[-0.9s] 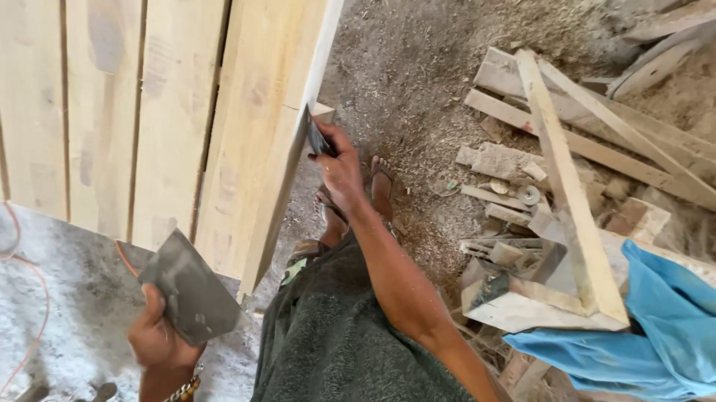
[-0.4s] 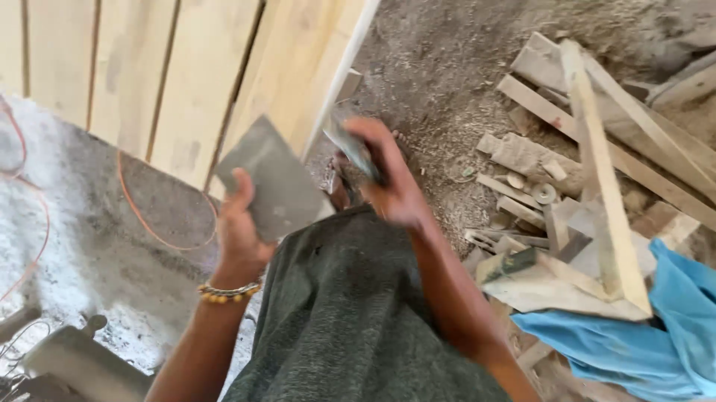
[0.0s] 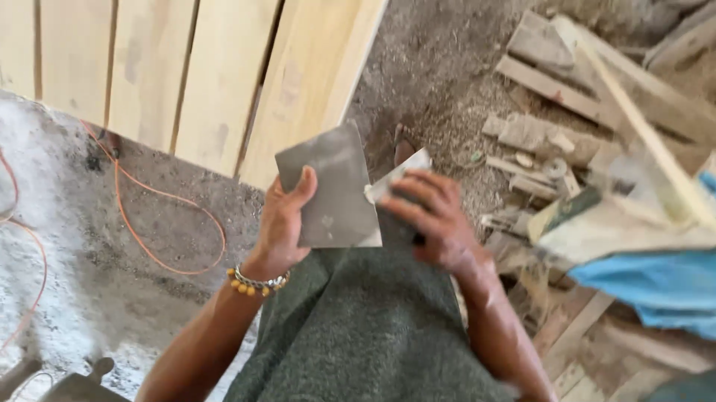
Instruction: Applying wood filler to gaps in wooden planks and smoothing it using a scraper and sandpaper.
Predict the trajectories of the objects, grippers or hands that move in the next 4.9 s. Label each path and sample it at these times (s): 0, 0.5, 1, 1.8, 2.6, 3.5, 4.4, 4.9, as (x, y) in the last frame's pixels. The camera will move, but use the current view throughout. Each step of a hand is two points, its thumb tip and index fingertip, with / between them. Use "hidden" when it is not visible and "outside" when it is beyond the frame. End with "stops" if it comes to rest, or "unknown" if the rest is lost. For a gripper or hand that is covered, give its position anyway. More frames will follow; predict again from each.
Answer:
wide gray metal scraper blade: (330, 190) (181, 131) (169, 192) (194, 172) (213, 193) (202, 211) (195, 207) (258, 217)
small dark metal putty scraper: (401, 201) (338, 225) (316, 188) (306, 209) (307, 198) (316, 198) (311, 209) (339, 212)
left hand: (307, 172)/(325, 162) (141, 125)/(154, 109) (142, 176)/(157, 161) (152, 155)/(188, 149) (177, 182)/(200, 162) (167, 205)/(187, 192) (161, 199)/(179, 180) (221, 205)/(242, 190)
right hand: (404, 230)/(384, 200) (338, 246)/(332, 207) (316, 207)/(319, 174) (307, 225)/(305, 198) (305, 217)/(311, 184) (312, 214)/(321, 184) (306, 220)/(316, 189) (342, 229)/(345, 202)

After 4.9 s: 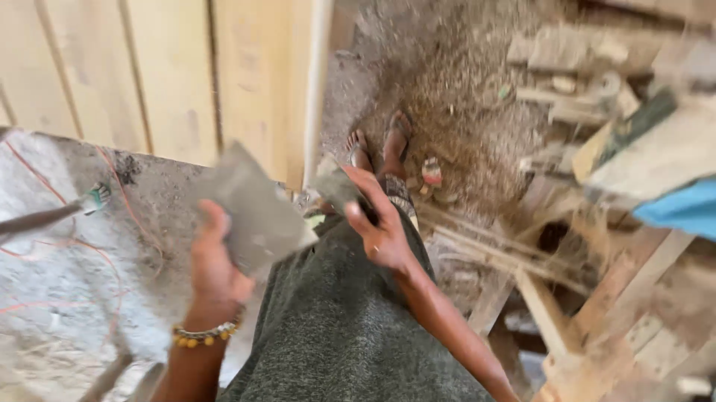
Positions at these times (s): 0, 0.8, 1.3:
wide gray metal scraper blade: (253, 210) (226, 202) (64, 285)
small dark metal putty scraper: (339, 188) (253, 217) (165, 118)
left hand: (208, 205)/(232, 184) (213, 209)/(227, 206) (38, 305)/(57, 290)
right hand: (346, 206)/(343, 175) (277, 221)/(227, 211) (178, 133)/(150, 104)

